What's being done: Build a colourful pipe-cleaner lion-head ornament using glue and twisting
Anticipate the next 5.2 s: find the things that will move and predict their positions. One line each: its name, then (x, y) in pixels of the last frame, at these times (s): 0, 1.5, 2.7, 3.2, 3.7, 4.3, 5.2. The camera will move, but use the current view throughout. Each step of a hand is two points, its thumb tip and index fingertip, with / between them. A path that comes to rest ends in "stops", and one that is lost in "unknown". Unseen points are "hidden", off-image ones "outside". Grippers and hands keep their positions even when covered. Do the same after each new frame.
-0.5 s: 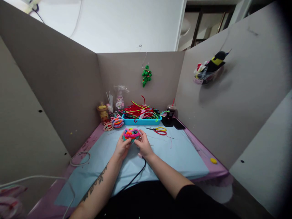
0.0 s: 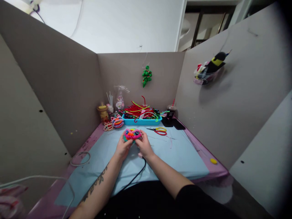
left hand: (133, 139)/(128, 130) (133, 139)/(128, 130) (128, 137)/(127, 131) (133, 139)/(128, 129) stops

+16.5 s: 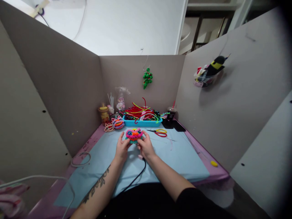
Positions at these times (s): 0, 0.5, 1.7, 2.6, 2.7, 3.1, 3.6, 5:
colourful pipe-cleaner lion head: (134, 135) (134, 135) (134, 135) (127, 137) (124, 135) (118, 127) (120, 132) (120, 127)
left hand: (130, 138)/(124, 132) (130, 138)/(124, 132) (132, 139)/(124, 133) (121, 134)/(123, 132) (119, 133)/(119, 130) (107, 127)/(115, 123) (109, 129)/(117, 124) (119, 133)/(114, 124)
right hand: (137, 139)/(142, 132) (137, 138)/(142, 132) (137, 138)/(142, 132) (139, 136)/(137, 133) (140, 135)/(139, 132) (127, 136)/(131, 122) (124, 139)/(127, 124) (136, 141)/(136, 136)

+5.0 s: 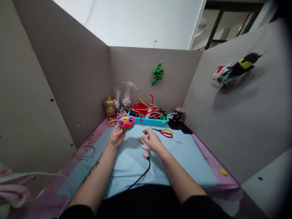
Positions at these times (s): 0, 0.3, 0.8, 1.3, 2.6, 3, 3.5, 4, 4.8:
colourful pipe-cleaner lion head: (126, 122) (121, 120) (113, 87) (129, 108) (139, 136) stops
pink hot glue gun: (146, 149) (145, 144) (121, 134) (103, 137) stops
left hand: (124, 129)/(120, 118) (116, 124)/(114, 116) (104, 92)/(104, 83) (122, 110)/(123, 105) (135, 140)/(135, 129) (136, 137)/(139, 133) (133, 135)/(134, 126) (134, 136)/(133, 126) (133, 133)/(135, 130)
right hand: (141, 138)/(141, 134) (147, 155)/(144, 158) (116, 145)/(114, 145) (123, 149)/(120, 141) (149, 136)/(144, 132) (148, 138)/(140, 134) (145, 137)/(144, 128) (142, 138)/(143, 127) (146, 137)/(145, 127)

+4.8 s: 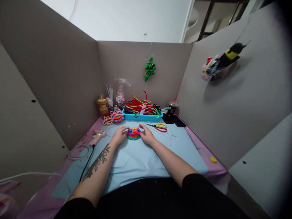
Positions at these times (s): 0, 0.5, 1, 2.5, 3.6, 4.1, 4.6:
red pipe cleaner: (136, 115) (136, 115) (136, 115) (136, 115) (136, 115) (138, 114) (147, 89)
left hand: (128, 131)/(130, 128) (126, 134)/(128, 126) (128, 138)/(129, 125) (127, 135)/(130, 128) (132, 135)/(131, 125) (130, 138)/(131, 126) (129, 135)/(130, 125)
right hand: (141, 133)/(139, 124) (142, 135)/(141, 123) (142, 136)/(139, 123) (142, 133)/(141, 124) (142, 110)/(140, 110) (141, 111)/(140, 111) (147, 90)/(147, 92)

